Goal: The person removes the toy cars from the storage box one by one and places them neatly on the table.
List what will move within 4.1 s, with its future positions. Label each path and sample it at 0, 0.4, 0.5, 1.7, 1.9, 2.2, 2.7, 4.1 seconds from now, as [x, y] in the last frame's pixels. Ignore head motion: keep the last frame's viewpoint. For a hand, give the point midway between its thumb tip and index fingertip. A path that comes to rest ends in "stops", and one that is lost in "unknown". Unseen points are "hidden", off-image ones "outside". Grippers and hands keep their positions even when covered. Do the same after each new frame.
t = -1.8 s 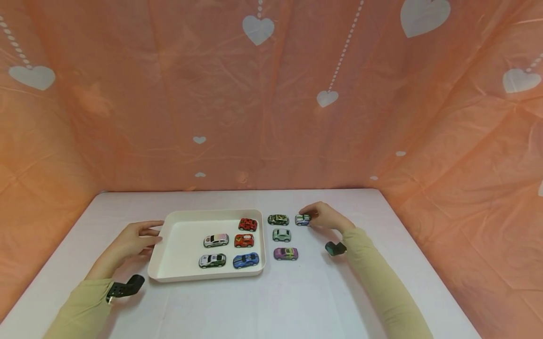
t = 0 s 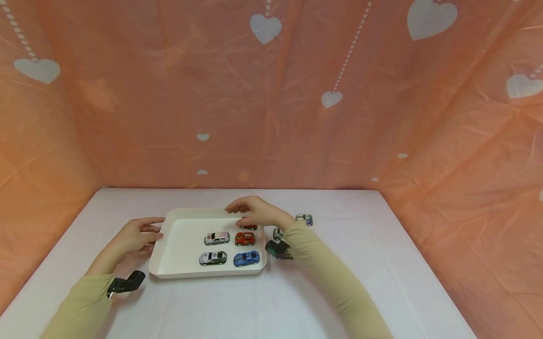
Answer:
white and pink toy car: [217, 238] [217, 238] [217, 238] [216, 239] [217, 240] [216, 240] [229, 229] [300, 232]
right hand: [227, 218] [215, 230] [215, 231] [213, 238] [213, 238] [212, 238] [225, 229] [296, 231]

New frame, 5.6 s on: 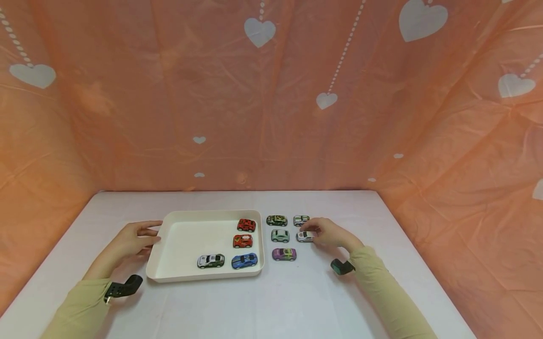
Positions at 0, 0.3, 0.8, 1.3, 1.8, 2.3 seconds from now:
right hand: [305, 235] [305, 235] [305, 233] [294, 225] [273, 221] [246, 217]

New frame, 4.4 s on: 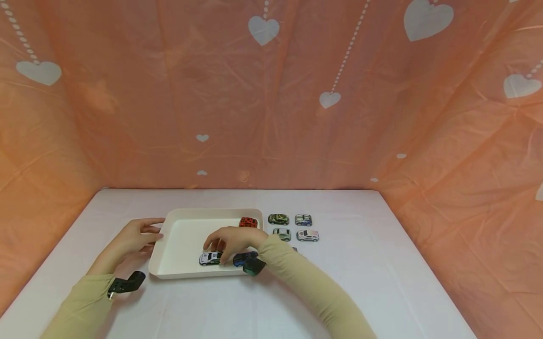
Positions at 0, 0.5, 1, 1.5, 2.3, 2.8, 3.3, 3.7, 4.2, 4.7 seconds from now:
white and dark green toy car: [212, 258] [212, 258] [212, 257] [219, 253] [266, 240] [294, 244] [311, 250] stops
right hand: [209, 259] [211, 259] [211, 258] [218, 253] [264, 241] [292, 244] [308, 251] [311, 251] stops

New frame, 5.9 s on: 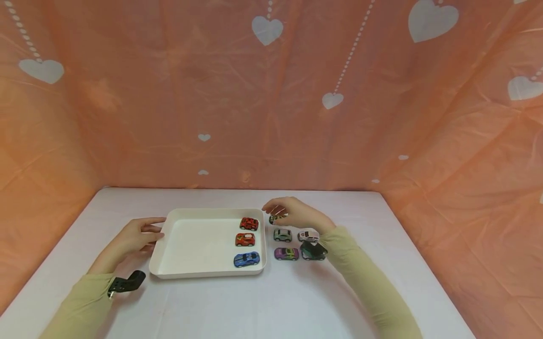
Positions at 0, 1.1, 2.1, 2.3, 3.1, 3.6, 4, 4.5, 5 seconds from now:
red toy car with black markings: [249, 223] [248, 223] [244, 223] [244, 223] [243, 225] [244, 225] [246, 220] [279, 214] [319, 216]
right hand: [265, 218] [243, 218] [238, 220] [239, 220] [241, 223] [241, 224] [244, 220] [275, 214] [315, 216]

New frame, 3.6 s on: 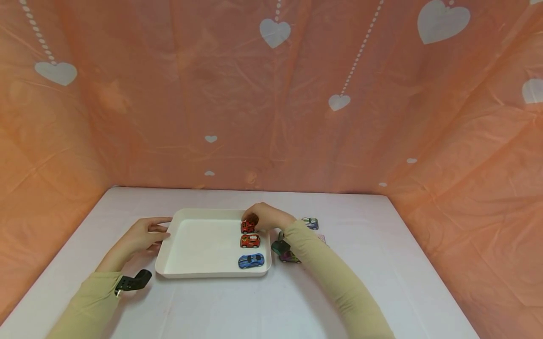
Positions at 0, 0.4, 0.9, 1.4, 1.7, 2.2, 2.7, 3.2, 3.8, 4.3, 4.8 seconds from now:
red toy car with black markings: [249, 226] [252, 221] [284, 216] [325, 219] [334, 220] [334, 224] stops
right hand: [246, 225] [249, 221] [280, 215] [321, 219] [331, 221] [333, 224] [331, 225] [332, 222] [321, 214] [298, 214] [269, 219]

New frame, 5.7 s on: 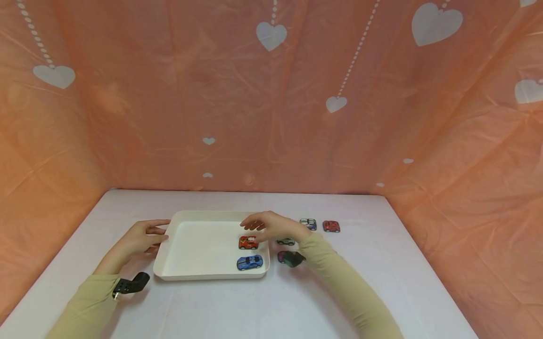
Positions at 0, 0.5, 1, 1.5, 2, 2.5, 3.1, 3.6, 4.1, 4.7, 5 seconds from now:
orange and white toy car: [249, 242] [249, 242] [248, 242] [248, 243] [248, 240] [259, 226] [295, 219] [322, 233] [333, 238] [337, 241] [337, 241]
right hand: [244, 233] [244, 239] [245, 243] [245, 243] [244, 239] [255, 226] [289, 221] [318, 232] [329, 238] [335, 241] [335, 239]

